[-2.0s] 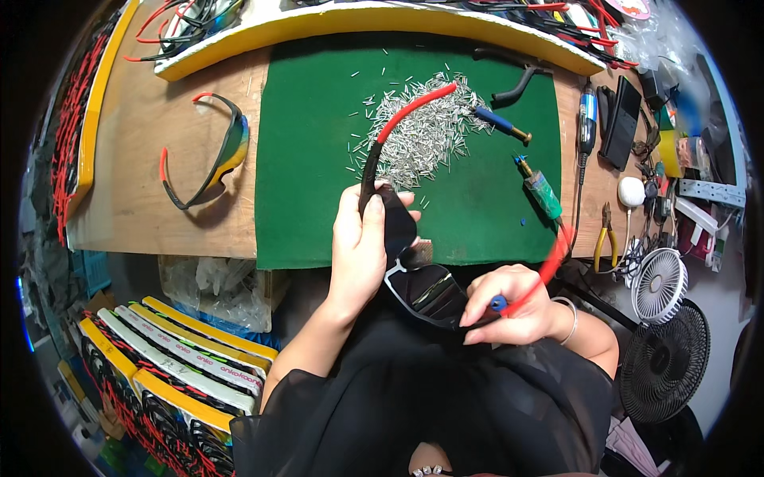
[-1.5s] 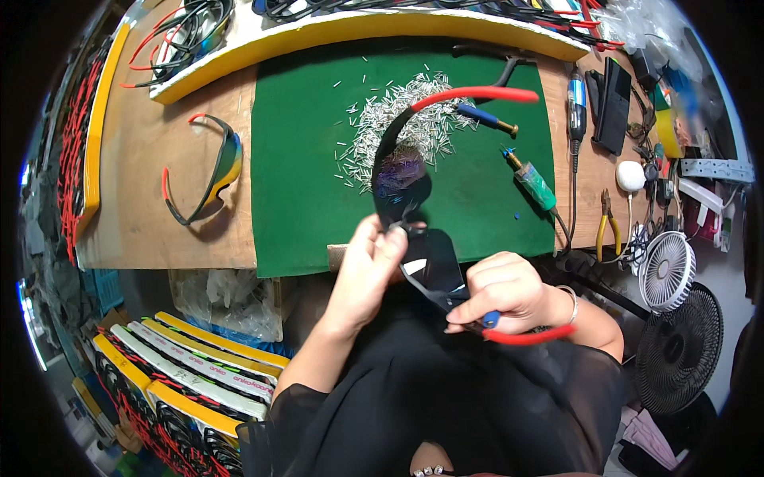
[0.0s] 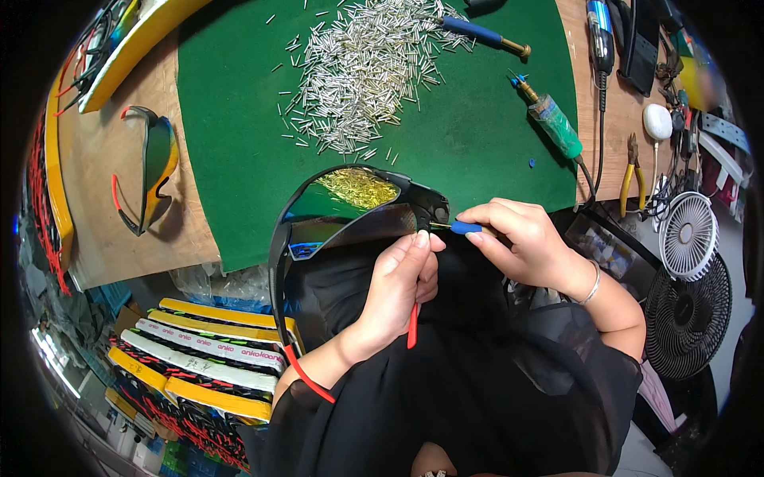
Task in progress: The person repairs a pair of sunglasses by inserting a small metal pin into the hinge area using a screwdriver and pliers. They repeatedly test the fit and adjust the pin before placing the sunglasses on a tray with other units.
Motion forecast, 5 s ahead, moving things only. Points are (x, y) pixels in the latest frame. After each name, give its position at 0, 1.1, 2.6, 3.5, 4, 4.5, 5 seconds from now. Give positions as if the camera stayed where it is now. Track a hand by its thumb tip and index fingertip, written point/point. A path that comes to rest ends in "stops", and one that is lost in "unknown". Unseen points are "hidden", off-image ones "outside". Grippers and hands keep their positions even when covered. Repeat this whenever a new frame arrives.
black sunglasses with red tips: (352, 215) (353, 221) (374, 154) (178, 107) stops
black sunglasses with red tips: (155, 167) (155, 167) (155, 167) (155, 165) (359, 261) (404, 277) (429, 313)
small blue-handled screwdriver: (466, 228) (462, 228) (480, 160) (479, 163) (525, 167) (604, 275) (541, 196)
left hand: (421, 235)/(439, 247) (422, 229)/(439, 248) (383, 219)/(388, 192) (168, 180)/(144, 176) (360, 274)/(362, 268) (407, 303)/(403, 264) (433, 229)/(445, 208)
right hand: (475, 236)/(470, 222) (471, 239)/(473, 224) (433, 181)/(442, 182) (450, 177)/(445, 169) (508, 182)/(457, 158) (568, 307)/(549, 283) (494, 216)/(487, 171)

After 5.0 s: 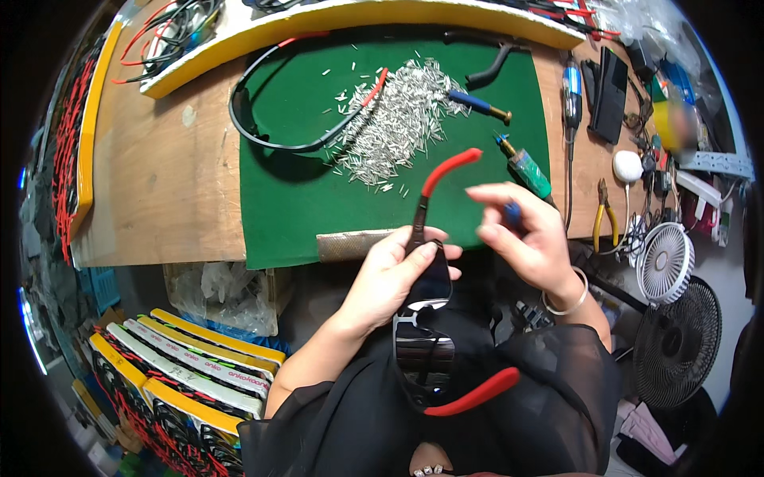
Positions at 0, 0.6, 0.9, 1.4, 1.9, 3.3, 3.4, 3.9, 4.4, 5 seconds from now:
black sunglasses with red tips: (248, 119) (248, 119) (248, 119) (248, 119) (248, 119) (268, 137) (257, 142) (194, 33) outside outside
black sunglasses with red tips: (425, 316) (433, 323) (408, 314) (395, 312) (400, 315) (248, 108) (238, 112) outside outside outside
small blue-handled screwdriver: (512, 213) (481, 219) (465, 256) (452, 254) hidden (477, 232) (470, 233) (468, 241) (472, 240) (473, 230)
left hand: (432, 244)/(442, 233) (443, 263)/(455, 261) (428, 257)/(442, 267) (421, 257)/(440, 270) (424, 255)/(447, 268) (263, 99)/(238, 108) (257, 125)/(230, 110) (195, 5)/outside outside (210, 40)/(205, 35)
right hand: (478, 229)/(473, 197) (448, 233)/(452, 218) (470, 263)/(458, 246) (457, 258)/(439, 250) (461, 268)/(464, 252) (474, 236)/(472, 220) (468, 237)/(466, 220) (463, 241)/(462, 225) (468, 245)/(472, 226) (468, 232)/(470, 215)

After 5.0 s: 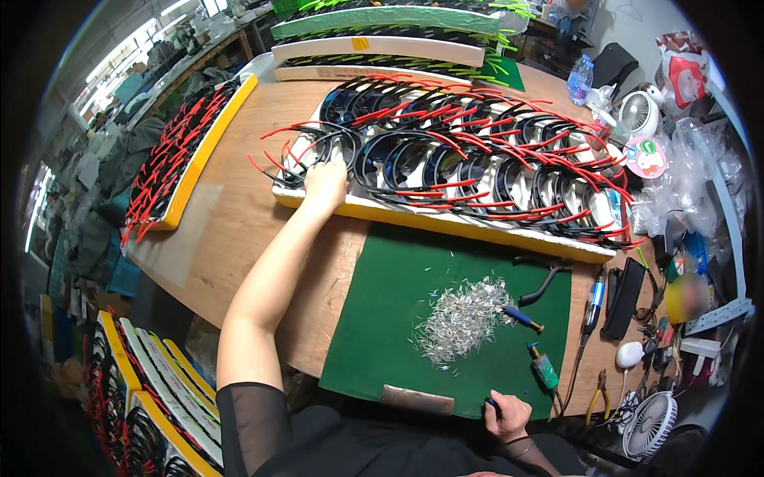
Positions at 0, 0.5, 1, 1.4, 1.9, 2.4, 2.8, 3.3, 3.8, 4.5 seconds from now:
black sunglasses with red tips: (332, 149) (308, 123) (321, 288) (330, 333) (454, 427) (458, 420) (454, 446) (428, 454) stops
black sunglasses with red tips: hidden (314, 118) (307, 300) (311, 279) stops
small blue-handled screwdriver: (492, 403) (493, 399) (493, 396) (503, 395) (535, 403) outside (487, 431) (483, 389) (472, 418) hidden
left hand: (338, 178)/(336, 171) (298, 156)/(294, 145) (284, 313)/(288, 302) (302, 337)/(307, 339) (414, 414)/(421, 413) (471, 385)/(475, 376) (477, 417)/(485, 404) (455, 417)/(468, 429) (450, 409)/(463, 423) (451, 413)/(469, 427)
right hand: (488, 403)/(493, 393) (490, 397)/(495, 387) (491, 395)/(497, 384) (497, 395)/(503, 382) (524, 412)/(518, 404) outside (479, 428)/(480, 416) (477, 400)/(476, 389) (477, 421)/(465, 413) (475, 430)/(482, 419)

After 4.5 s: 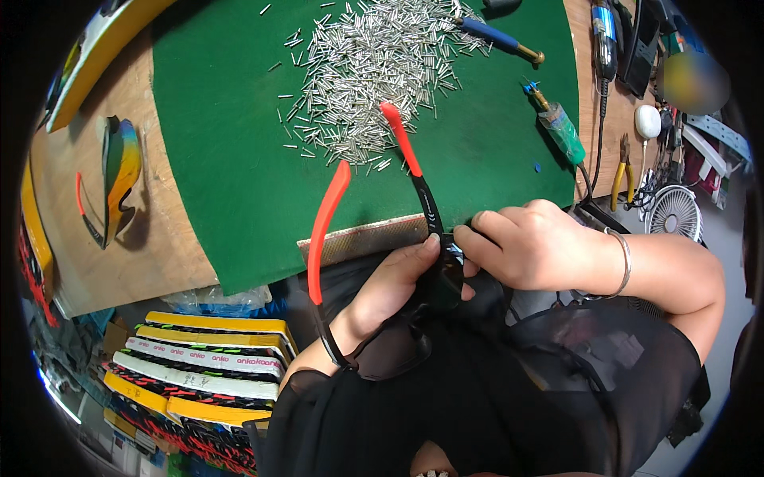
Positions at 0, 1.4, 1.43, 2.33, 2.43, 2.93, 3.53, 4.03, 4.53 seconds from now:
black sunglasses with red tips: (415, 316) (419, 316) (419, 315) (455, 331) (453, 330) (476, 291) (341, 178) (339, 215) (361, 233)
small blue-handled screwdriver: hidden (456, 236) (456, 235) (484, 233) (480, 242) (502, 419) (491, 266) (469, 247) (461, 233)
left hand: (431, 235)/(466, 247) (438, 238)/(469, 257) (439, 238)/(469, 255) (464, 262)/(475, 243) (466, 264)/(472, 243) (462, 260)/(463, 220) (413, 228)/(438, 239) (417, 228)/(439, 244) (415, 217)/(437, 239)
right hand: (480, 259)/(486, 241) (475, 241)/(478, 241) (475, 242)/(478, 239) (469, 266)/(469, 244) (465, 269)/(470, 247) (509, 352)/(513, 368) (501, 267)/(495, 253) (479, 252)/(482, 241) (467, 243)/(471, 237)

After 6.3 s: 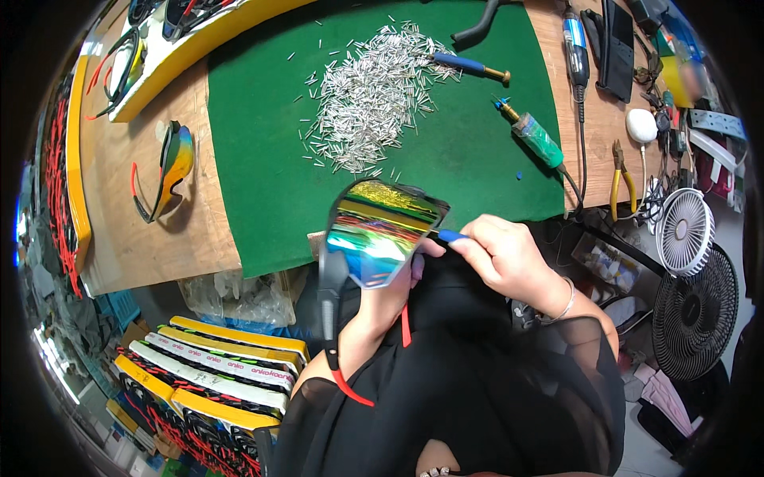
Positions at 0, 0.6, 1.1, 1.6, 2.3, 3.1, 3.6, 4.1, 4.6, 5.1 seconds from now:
black sunglasses with red tips: (376, 233) (384, 230) (408, 234) (402, 239) (422, 241) (411, 236) (417, 237) (427, 236) stops
small blue-handled screwdriver: (452, 237) (451, 241) (469, 247) (468, 249) (480, 253) (470, 250) (476, 252) (482, 254) stops

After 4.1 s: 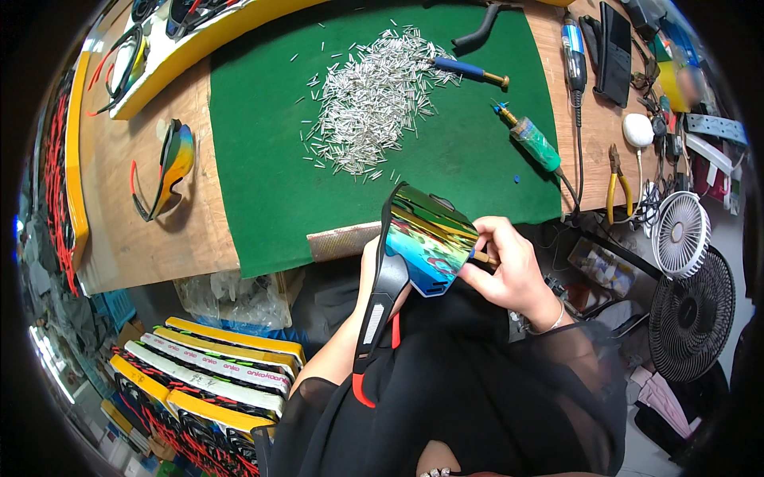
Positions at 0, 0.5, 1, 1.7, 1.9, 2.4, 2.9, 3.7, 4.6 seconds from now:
black sunglasses with red tips: (425, 238) (428, 237) (423, 236) (429, 240) (423, 237) (419, 229) (412, 229) (405, 229) (274, 266)
small blue-handled screwdriver: (480, 256) (480, 259) (481, 260) (481, 261) (478, 260) (469, 256) (457, 250) stops
left hand: (415, 231)/(427, 255) (415, 231)/(426, 246) (414, 232)/(425, 242) (416, 234)/(426, 257) (413, 229)/(427, 249) (411, 230)/(426, 242) (411, 230)/(426, 239) (413, 227)/(431, 252) (359, 260)/(386, 272)
right hand: (463, 252)/(472, 244) (464, 251)/(469, 249) (461, 255)/(467, 250) (461, 262)/(468, 244) (463, 259)/(468, 247) (458, 266)/(474, 240) (460, 254)/(465, 248) (452, 264)/(462, 245) (444, 249)/(444, 241)

